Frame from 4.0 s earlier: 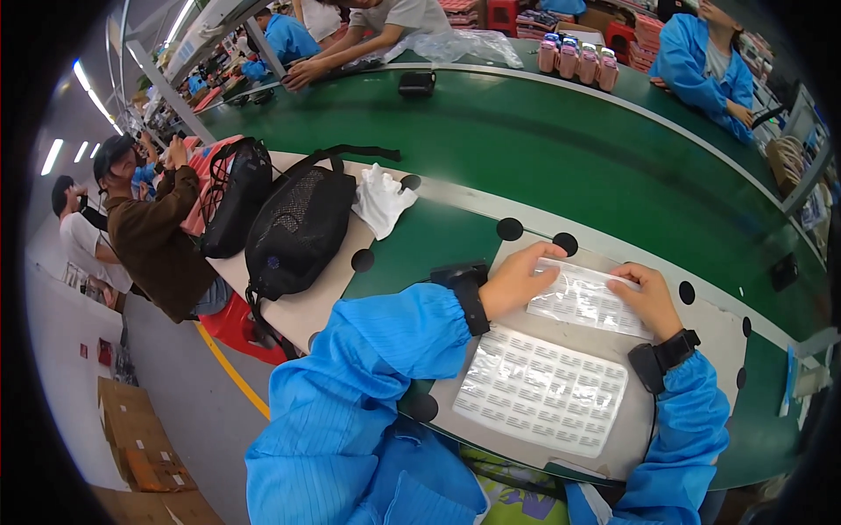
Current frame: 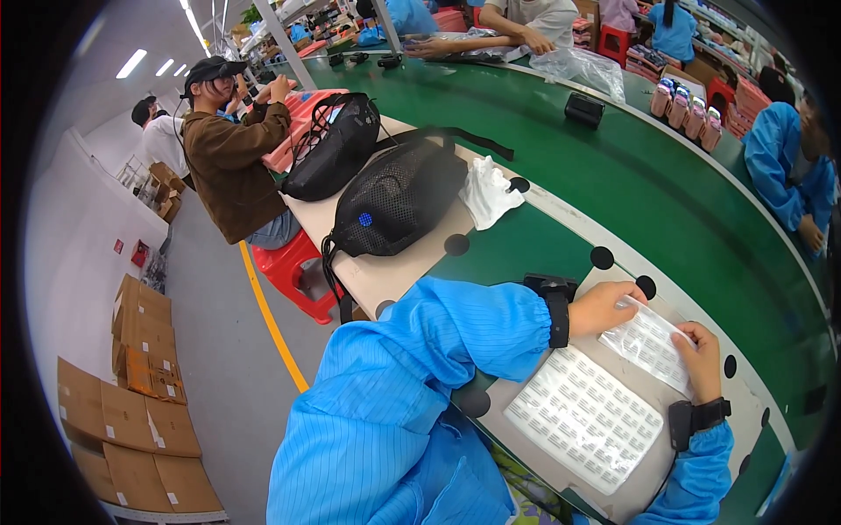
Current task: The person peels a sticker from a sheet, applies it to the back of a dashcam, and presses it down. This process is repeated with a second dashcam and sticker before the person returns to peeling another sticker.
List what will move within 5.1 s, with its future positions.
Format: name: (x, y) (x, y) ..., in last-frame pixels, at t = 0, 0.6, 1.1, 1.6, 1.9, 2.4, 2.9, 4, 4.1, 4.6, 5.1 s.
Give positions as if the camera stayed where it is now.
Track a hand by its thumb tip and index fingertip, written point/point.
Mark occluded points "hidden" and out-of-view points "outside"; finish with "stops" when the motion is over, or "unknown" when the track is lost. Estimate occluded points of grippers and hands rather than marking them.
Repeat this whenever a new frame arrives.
narrow sticker sheet: (649, 345) (650, 343) (684, 293) (690, 285) (690, 282) (678, 323) stops
black dashcam: (583, 110) (583, 110) (583, 110) (583, 110) (583, 110) (583, 110) (613, 120) (687, 259) (691, 262) (697, 259) (699, 256)
small clear sticker: hidden hidden hidden hidden (690, 265) (684, 273) (701, 249) (741, 250) (728, 258) (719, 265) (715, 269)
left hand: (635, 310)/(641, 304) (631, 313)/(642, 296) (661, 268)/(664, 265) (664, 264)/(667, 270) (663, 263)/(664, 271) (657, 159)/(635, 126) (637, 113)/(617, 102) (700, 228)/(699, 213) (705, 230)/(701, 213) (705, 275)/(704, 217) (700, 273)/(702, 218)

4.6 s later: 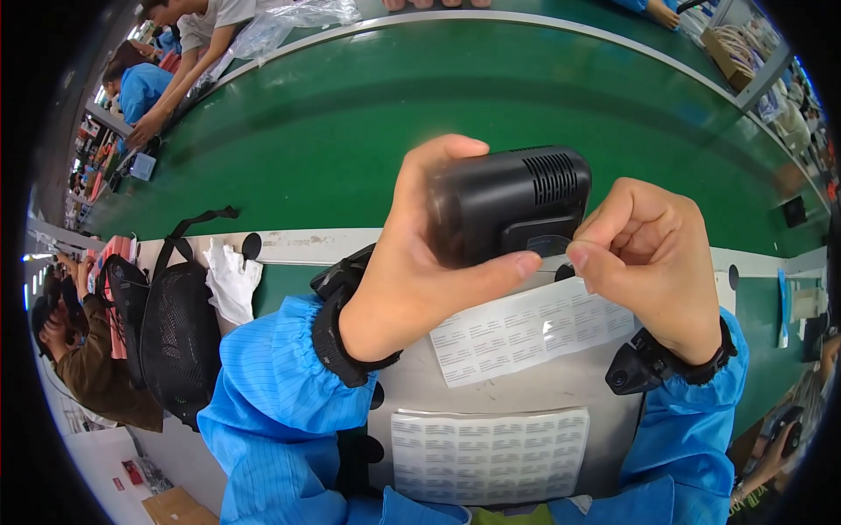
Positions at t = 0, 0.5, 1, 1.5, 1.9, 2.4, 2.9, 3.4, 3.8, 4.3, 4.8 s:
narrow sticker sheet: (530, 329) (530, 329) (530, 329) (530, 329) (530, 329) (536, 322) (547, 251) (552, 241) (551, 253) (570, 239) (513, 249)
black dashcam: (510, 206) (508, 207) (505, 201) (537, 209) (542, 215) (630, 127) (695, 150) stops
small clear sticker: (547, 244) (544, 248) (540, 237) (566, 244) (564, 243) (633, 128) (672, 133) (672, 133) (672, 133) (672, 133) hidden
left hand: (528, 262)/(476, 135) (519, 253)/(473, 139) (521, 258)/(477, 150) (505, 221)/(493, 152) (513, 217)/(490, 152) (496, 318)/(493, 278) (507, 232)/(501, 218) (491, 212)/(499, 201) (493, 221)/(500, 211) (506, 226)/(513, 211) (471, 231)/(473, 217)
right hand: (570, 256)/(595, 248) (566, 260)/(585, 254) (568, 239)/(587, 228) (540, 241)/(567, 127) (540, 228)/(555, 135) (645, 118)/(669, 105) (563, 247)/(549, 221) (551, 215)/(551, 199) (538, 224)/(542, 217) (549, 207)/(551, 192) (526, 225)/(522, 209)

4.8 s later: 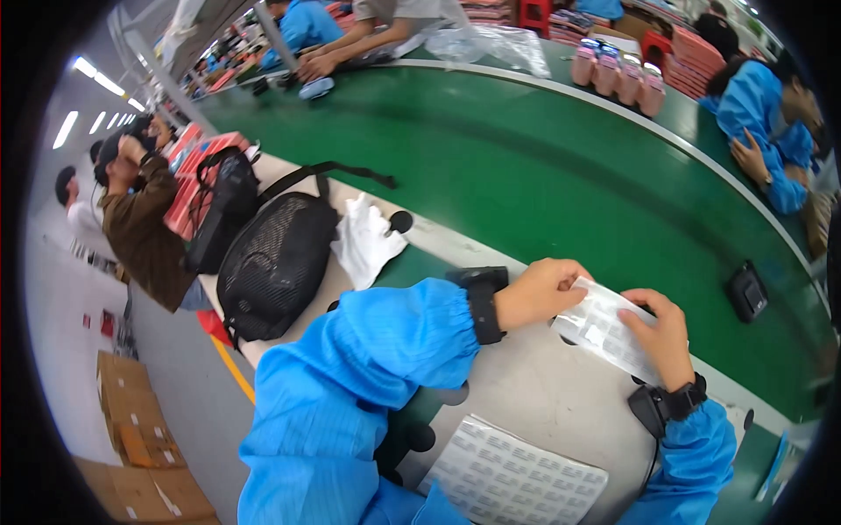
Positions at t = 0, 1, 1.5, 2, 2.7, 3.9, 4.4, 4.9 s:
narrow sticker sheet: (610, 327) (606, 322) (609, 321) (610, 321) (626, 323) (651, 332) (630, 297) (606, 297)
small clear sticker: hidden hidden hidden hidden hidden (611, 298) (683, 230) (662, 232)
right hand: (624, 314)/(626, 301) (634, 302)/(633, 297) (636, 302)/(636, 297) (634, 302)/(635, 298) (628, 302)/(629, 296) (628, 307)/(630, 297) (645, 294)/(670, 252) (637, 304)/(659, 249)

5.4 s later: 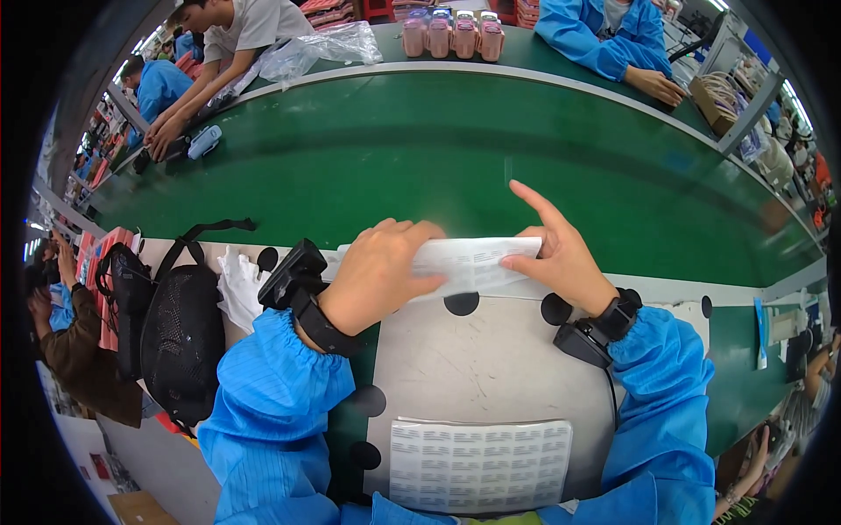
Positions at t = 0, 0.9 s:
narrow sticker sheet: (457, 266) (457, 284)
left hand: (441, 276)/(434, 242) (444, 307)/(437, 274)

